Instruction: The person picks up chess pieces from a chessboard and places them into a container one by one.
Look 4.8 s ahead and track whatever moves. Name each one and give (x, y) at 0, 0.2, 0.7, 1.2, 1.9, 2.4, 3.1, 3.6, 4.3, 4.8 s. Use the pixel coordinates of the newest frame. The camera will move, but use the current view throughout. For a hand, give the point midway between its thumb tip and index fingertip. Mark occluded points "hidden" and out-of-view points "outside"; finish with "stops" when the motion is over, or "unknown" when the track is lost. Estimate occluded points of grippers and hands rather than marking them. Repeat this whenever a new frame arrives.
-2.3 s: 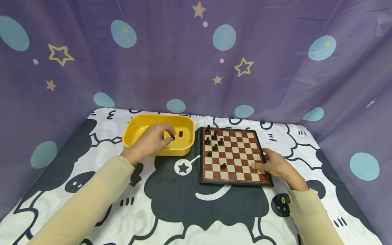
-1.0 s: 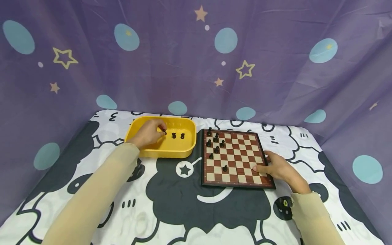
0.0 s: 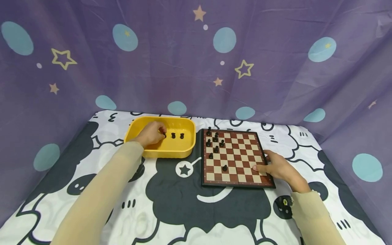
left hand: (160, 135) (160, 135) (160, 134) (161, 133) (167, 136) (176, 142) (188, 145) (196, 147) (209, 157) (216, 163)

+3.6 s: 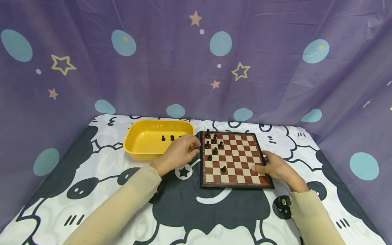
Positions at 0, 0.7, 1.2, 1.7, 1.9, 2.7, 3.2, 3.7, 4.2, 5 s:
black chess pawn: (224, 169) (224, 169) (224, 169) (224, 169) (224, 169) (224, 169) (223, 169) (223, 169) (222, 168) (204, 163)
left hand: (195, 149) (208, 159) (215, 164) (219, 168) (220, 168) (221, 169) (221, 169) (221, 169) (219, 168) (201, 163)

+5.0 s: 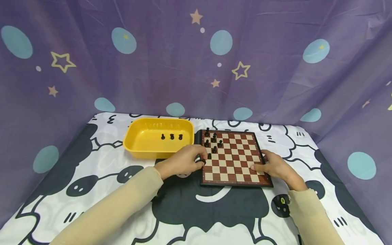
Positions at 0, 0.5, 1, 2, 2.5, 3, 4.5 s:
black chess pawn: (203, 162) (193, 156) (180, 152) (160, 139) stops
left hand: (201, 162) (190, 157) (176, 153) (156, 140) (155, 136) (153, 134) (151, 135)

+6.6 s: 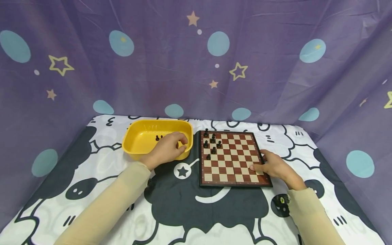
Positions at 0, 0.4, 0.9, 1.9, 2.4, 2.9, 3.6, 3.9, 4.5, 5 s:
black chess pawn: (208, 157) (208, 157) (208, 157) (208, 157) (208, 156) (209, 157) (208, 157) (208, 156) (202, 152) (189, 148)
left hand: (182, 146) (188, 145) (198, 147) (206, 155) (207, 156) (206, 156) (206, 156) (206, 155) (200, 153) (186, 149)

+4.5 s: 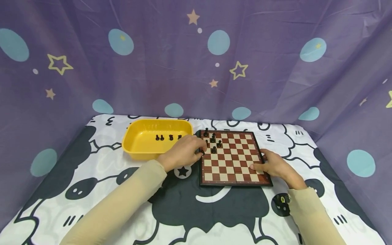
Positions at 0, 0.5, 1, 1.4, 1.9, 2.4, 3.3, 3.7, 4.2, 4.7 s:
black chess pawn: (202, 152) (189, 147) (173, 146) (163, 145) (155, 140) (152, 136) stops
left hand: (200, 152) (187, 148) (170, 146) (160, 145) (152, 140) (148, 136) stops

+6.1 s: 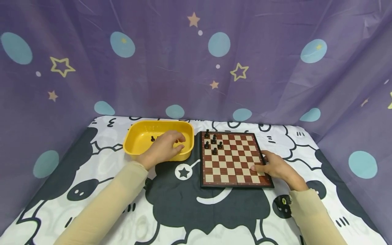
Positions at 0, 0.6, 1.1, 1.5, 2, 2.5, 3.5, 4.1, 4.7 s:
black chess piece: (207, 145) (207, 145) (207, 145) (207, 145) (207, 145) (207, 145) (207, 144) (204, 143) (188, 137)
left hand: (180, 145) (191, 145) (199, 143) (201, 143) (204, 143) (205, 143) (205, 143) (202, 141) (186, 137)

